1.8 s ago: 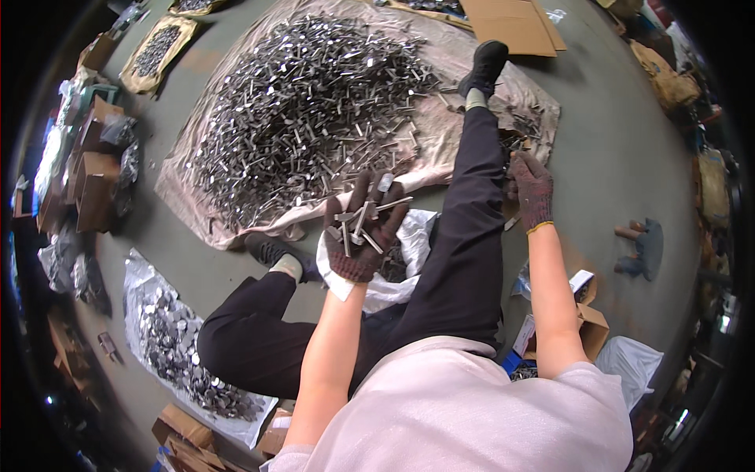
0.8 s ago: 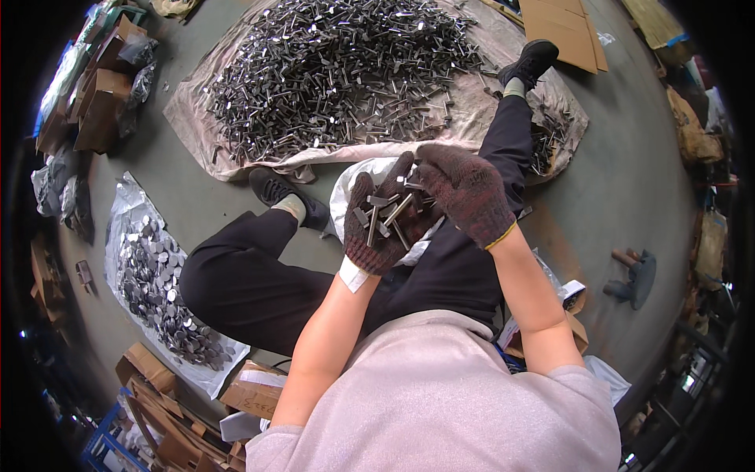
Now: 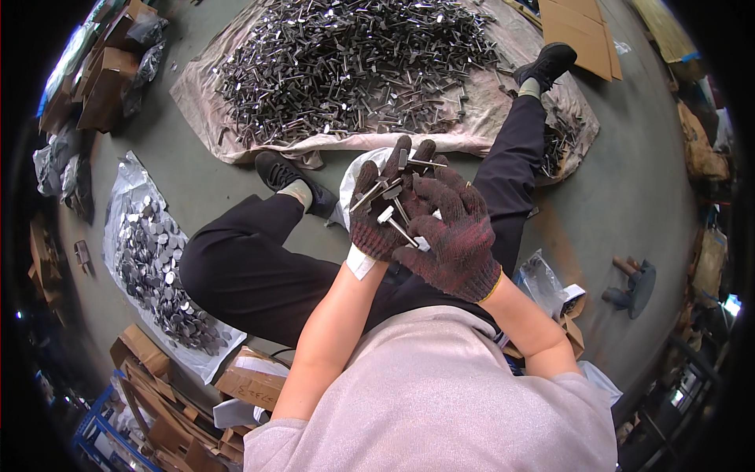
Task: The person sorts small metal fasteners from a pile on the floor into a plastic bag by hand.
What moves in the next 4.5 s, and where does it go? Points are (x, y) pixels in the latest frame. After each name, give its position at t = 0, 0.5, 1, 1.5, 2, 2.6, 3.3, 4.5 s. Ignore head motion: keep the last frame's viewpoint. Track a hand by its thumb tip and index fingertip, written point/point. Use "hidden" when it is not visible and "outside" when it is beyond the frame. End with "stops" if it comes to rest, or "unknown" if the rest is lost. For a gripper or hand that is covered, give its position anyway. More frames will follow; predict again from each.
handful of metal T-shaped fasteners: (396, 201) (397, 212) (401, 212) (403, 202) (402, 203) (404, 205) (403, 200) (414, 156)
left hand: (361, 164)/(405, 139) (383, 167)/(425, 153) (371, 166)/(428, 151) (417, 192)/(419, 160) (433, 201)/(431, 166) (431, 203)/(427, 171) (363, 172)/(413, 151) (390, 135)/(384, 116)
right hand: (407, 243)/(419, 223) (412, 200)/(418, 180) (430, 206)/(427, 186) (453, 201)/(462, 181) (451, 202)/(456, 197) (437, 217)/(450, 211) (455, 186)/(461, 176) (465, 135)/(430, 113)

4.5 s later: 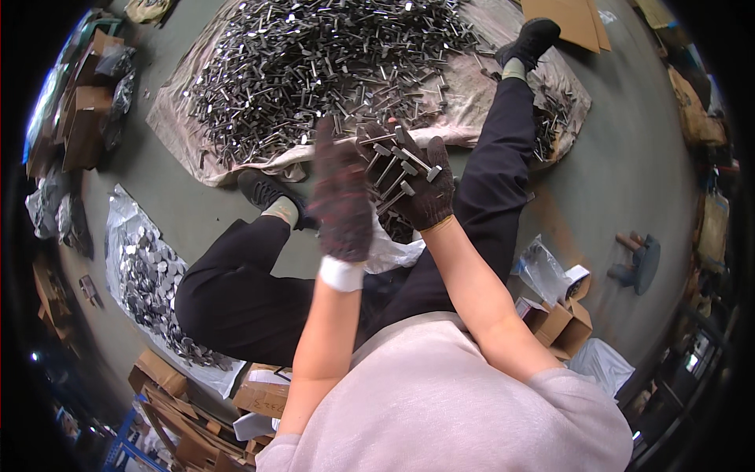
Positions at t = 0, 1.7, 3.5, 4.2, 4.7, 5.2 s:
handful of metal T-shaped fasteners: (395, 165) (410, 193) hidden hidden hidden hidden
left hand: (362, 152)/(356, 129) (401, 211)/(383, 194) (415, 206)/(408, 193) (429, 228)/(426, 218) (429, 203)/(427, 201) (424, 199)/(420, 195)
right hand: (448, 136)/(406, 117) (464, 162)/(409, 151) (559, 151)/(560, 146) (455, 110)/(453, 97) (366, 133)/(386, 101) (392, 127)/(406, 99)

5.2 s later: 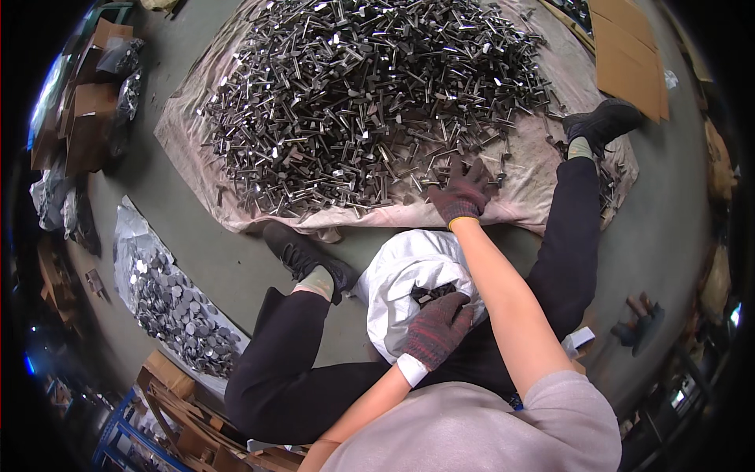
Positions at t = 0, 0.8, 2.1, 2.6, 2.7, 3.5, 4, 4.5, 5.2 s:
handful of metal T-shaped fasteners: hidden (450, 178) (453, 178) (458, 206) (459, 221) (429, 338) (424, 363) (428, 360) (437, 366)
left hand: (468, 309)/(463, 298) (466, 306)/(461, 295) (422, 149)/(450, 138) (410, 177)/(462, 146) (411, 191)/(464, 156) (377, 314)/(440, 277) (384, 345)/(443, 312) (379, 340)/(436, 310) (389, 342)/(458, 319)
right hand: (438, 190)/(458, 158) (448, 186)/(451, 167) (517, 170)/(518, 152) (482, 244)/(495, 224) (478, 266)/(491, 252) (511, 325)/(508, 307) (516, 332)/(513, 321) (474, 373)/(482, 376) (475, 383)/(478, 382)

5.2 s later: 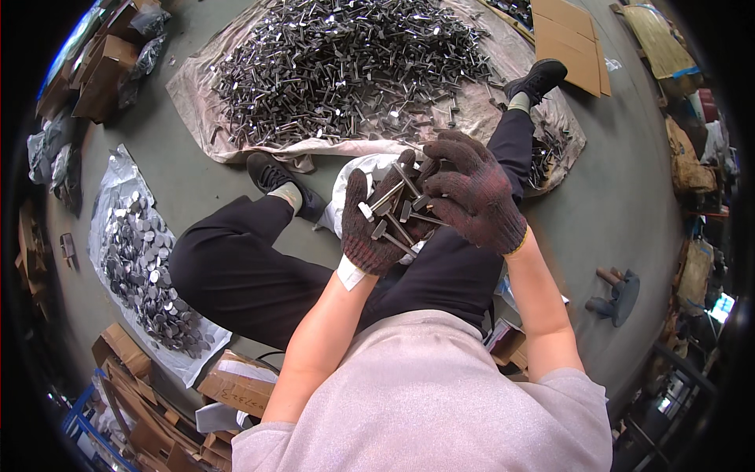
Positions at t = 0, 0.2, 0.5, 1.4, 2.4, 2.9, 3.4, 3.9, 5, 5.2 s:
handful of metal T-shaped fasteners: (398, 208) (399, 206) (400, 208) hidden (424, 191) (420, 203) hidden hidden hidden hidden
left hand: (352, 169)/(411, 152) (352, 169)/(410, 152) (349, 172)/(409, 157) (401, 146)/(406, 135) (349, 186)/(357, 178) (351, 188)/(356, 178) (373, 178)/(380, 171) (407, 198)/(418, 206) (407, 202)/(418, 213) (409, 202)/(420, 212)
right hand: (436, 203)/(436, 184) (444, 205)/(442, 185) (440, 205)/(445, 191) (440, 133)/(397, 116) (479, 169)/(427, 151) (466, 175)/(415, 170) (487, 137)/(464, 136) (416, 142)/(428, 113) (373, 128)/(389, 98) (380, 146)/(382, 114)

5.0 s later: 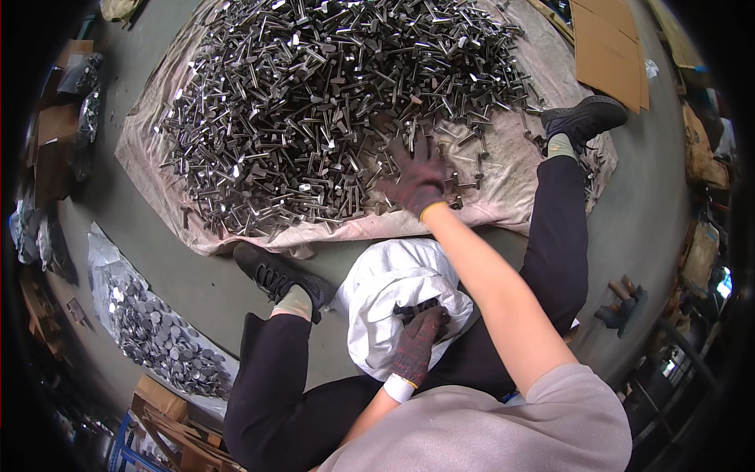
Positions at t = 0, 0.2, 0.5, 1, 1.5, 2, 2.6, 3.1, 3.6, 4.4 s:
handful of metal T-shaped fasteners: hidden hidden hidden (420, 179) (467, 199) (451, 247) (441, 283) (423, 310) (426, 355) (421, 386)
left hand: (432, 316)/(442, 309) (434, 315)/(444, 310) (434, 315)/(444, 309) (440, 317)/(447, 307) (401, 236)/(416, 223) (422, 200)/(452, 186) (385, 219)/(429, 187) (395, 284)/(439, 247) (399, 336)/(434, 292) (395, 372)/(447, 339)
right hand: (381, 186)/(399, 139) (392, 211)/(391, 166) (402, 203)/(402, 173) (414, 178)/(415, 167) (495, 169)/(477, 168) (482, 233)/(466, 215) (464, 321)/(475, 306) (437, 370)/(429, 375) (475, 346)/(479, 324) (469, 362)/(472, 349)

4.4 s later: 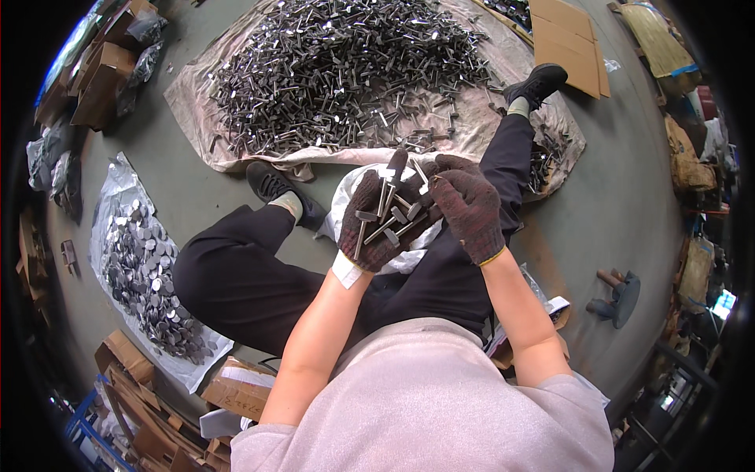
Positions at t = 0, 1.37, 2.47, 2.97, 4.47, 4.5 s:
handful of metal T-shaped fasteners: (389, 210) (399, 235) (396, 225) (396, 228) (434, 205) (434, 205)
left hand: (365, 174)/(407, 152) (378, 188)/(417, 182) (370, 184)/(416, 172) (369, 182)/(417, 170) (397, 198)/(398, 189) (399, 197)/(400, 188)
right hand: (432, 189)/(434, 183) (415, 201)/(411, 186) (436, 209)/(436, 198) (426, 205)/(426, 187) (481, 175)/(435, 155) (481, 176)/(434, 155)

